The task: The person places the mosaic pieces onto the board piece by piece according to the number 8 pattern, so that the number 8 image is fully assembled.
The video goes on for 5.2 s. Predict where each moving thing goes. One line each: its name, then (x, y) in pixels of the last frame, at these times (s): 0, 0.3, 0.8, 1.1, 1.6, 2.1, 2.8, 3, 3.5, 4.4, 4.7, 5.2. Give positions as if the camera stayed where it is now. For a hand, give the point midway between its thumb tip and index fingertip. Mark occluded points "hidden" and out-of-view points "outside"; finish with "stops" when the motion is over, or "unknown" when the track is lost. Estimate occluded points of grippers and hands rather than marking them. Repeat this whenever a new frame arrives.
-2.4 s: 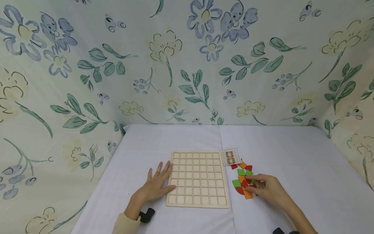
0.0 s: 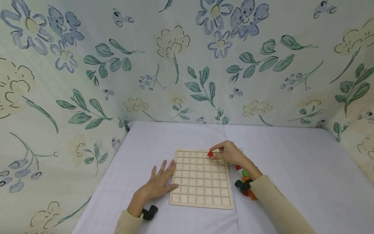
orange square tile: (253, 196) (253, 196) (253, 196) (253, 196) (253, 196) (253, 196) (253, 196) (253, 196) (253, 196) (253, 190) stops
right hand: (213, 155) (211, 156) (210, 155) (209, 155) (210, 154) (218, 151) (262, 168) (267, 174) (261, 184) (257, 192) stops

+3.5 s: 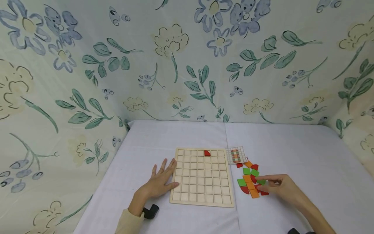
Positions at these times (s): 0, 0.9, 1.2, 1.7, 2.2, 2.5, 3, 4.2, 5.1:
orange square tile: (254, 194) (253, 189) (252, 189) (252, 187) (245, 172) (233, 159) (214, 151) (200, 152) (200, 153)
right hand: (261, 184) (257, 191) (256, 190) (256, 189) (250, 173) (238, 161) (217, 152) (204, 153) (213, 147)

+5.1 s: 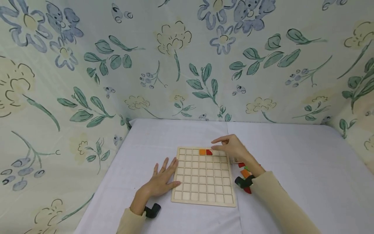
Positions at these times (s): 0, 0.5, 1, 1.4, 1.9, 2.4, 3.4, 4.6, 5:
red quarter-circle tile: (267, 191) (267, 191) (267, 191) (267, 191) (267, 192) (264, 187) (222, 153) (195, 150) (195, 150)
right hand: (215, 146) (242, 151) (262, 177) (269, 189) (273, 192) (269, 189) (227, 154) (198, 150) (198, 152)

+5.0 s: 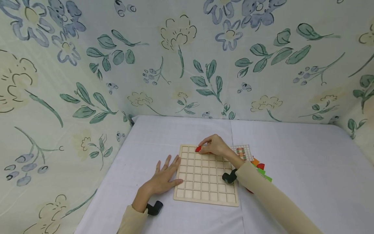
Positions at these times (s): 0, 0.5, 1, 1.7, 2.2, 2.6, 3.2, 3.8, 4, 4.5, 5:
right hand: (202, 150) (202, 151) (202, 150) (235, 147) (267, 167) (271, 175) (269, 175) (269, 173) stops

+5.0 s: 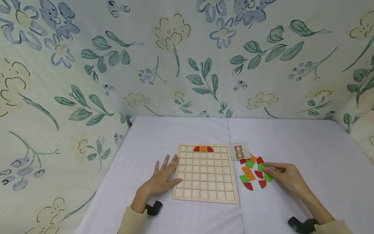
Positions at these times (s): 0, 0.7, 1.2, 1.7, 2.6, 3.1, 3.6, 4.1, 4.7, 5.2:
green square tile: (261, 167) (261, 168) (260, 167) (243, 159) (203, 152) (196, 154) stops
right hand: (268, 168) (267, 170) (265, 169) (247, 162) (206, 155) (199, 155) (201, 155) (202, 154) (242, 156) (262, 175)

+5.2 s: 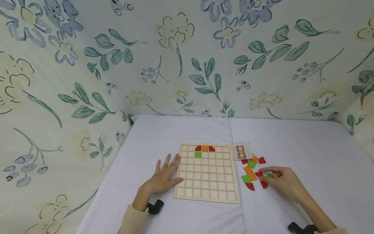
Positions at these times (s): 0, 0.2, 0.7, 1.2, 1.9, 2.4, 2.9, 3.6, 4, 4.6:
red quarter-circle tile: (259, 174) (259, 174) (260, 173) (259, 172) (240, 167) (206, 163) (198, 161) stops
right hand: (264, 176) (265, 177) (264, 174) (262, 174) (243, 169) (208, 165) (200, 163) (200, 162) (201, 161) (240, 155)

